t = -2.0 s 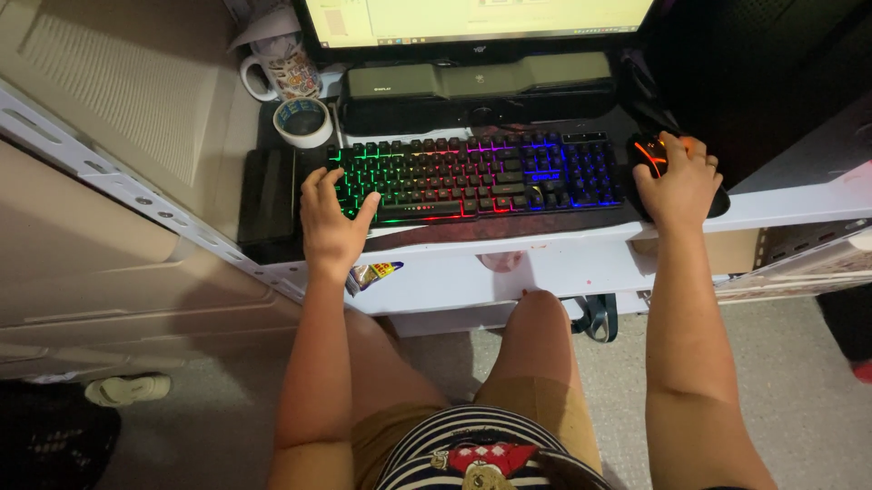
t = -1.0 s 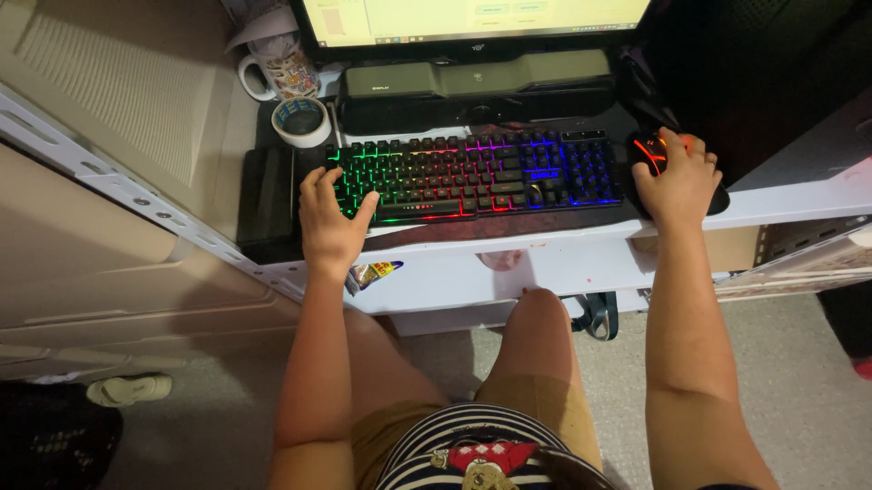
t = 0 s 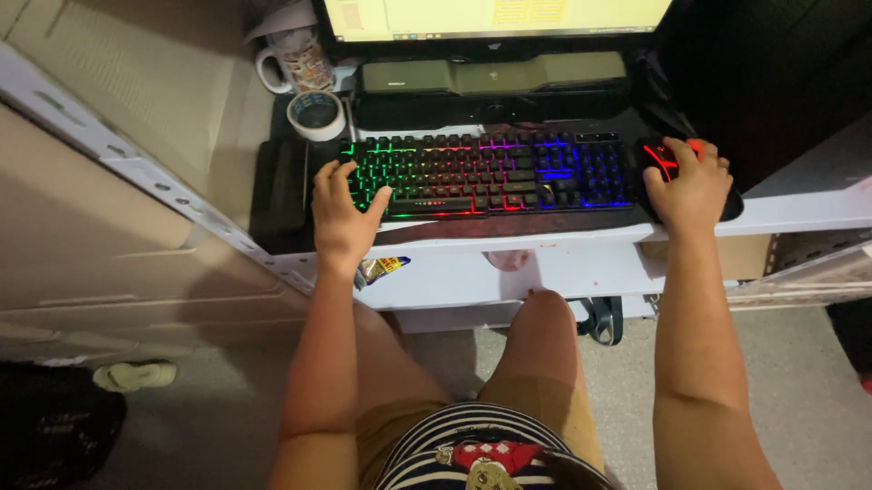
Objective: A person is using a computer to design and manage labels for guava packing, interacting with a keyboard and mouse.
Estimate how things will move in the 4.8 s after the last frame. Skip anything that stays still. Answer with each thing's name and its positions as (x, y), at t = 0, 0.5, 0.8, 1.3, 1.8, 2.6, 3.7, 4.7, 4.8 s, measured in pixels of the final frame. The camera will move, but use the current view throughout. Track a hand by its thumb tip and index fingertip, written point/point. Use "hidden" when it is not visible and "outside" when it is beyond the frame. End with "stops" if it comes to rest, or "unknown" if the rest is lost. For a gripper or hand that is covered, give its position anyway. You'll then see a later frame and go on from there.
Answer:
left hand: (385, 189)/(354, 167) (384, 189)/(353, 166) (384, 190)/(353, 167) (384, 189)/(352, 167) (340, 185)/(337, 167) (340, 182)/(316, 218) (337, 185)/(335, 197) (344, 189)/(333, 202) (346, 189)/(329, 205)
right hand: (654, 169)/(668, 138) (661, 164)/(675, 135) (660, 161)/(674, 134) (655, 166)/(682, 125) (656, 166)/(669, 134) (654, 168)/(666, 137) (646, 168)/(654, 137) stops

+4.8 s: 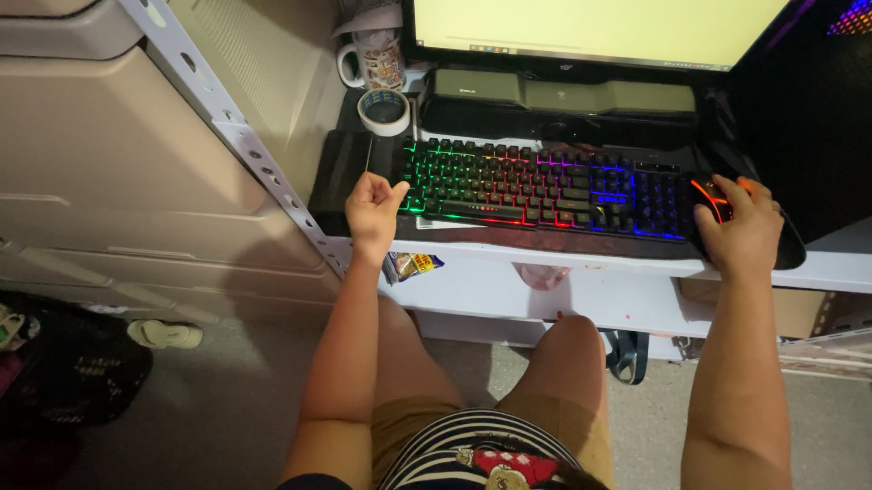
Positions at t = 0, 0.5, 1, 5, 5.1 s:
black computer mouse with red-orange lights: (725, 200) (727, 205) (727, 205) (740, 208) (741, 208)
right hand: (702, 207)/(717, 175) (708, 208)/(721, 181) (708, 208)/(722, 180) (724, 207)/(743, 183) (725, 209)/(742, 185)

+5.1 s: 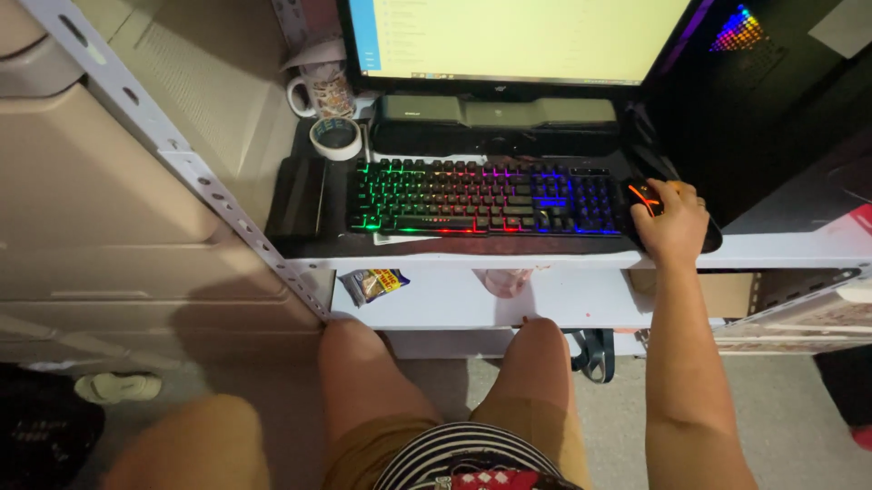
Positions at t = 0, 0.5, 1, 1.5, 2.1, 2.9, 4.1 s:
left hand: outside (394, 237)/(363, 185) (384, 204)/(345, 166) (378, 206)/(355, 173) (374, 206)/(357, 176) (371, 206)/(361, 181) (371, 205)/(362, 183)

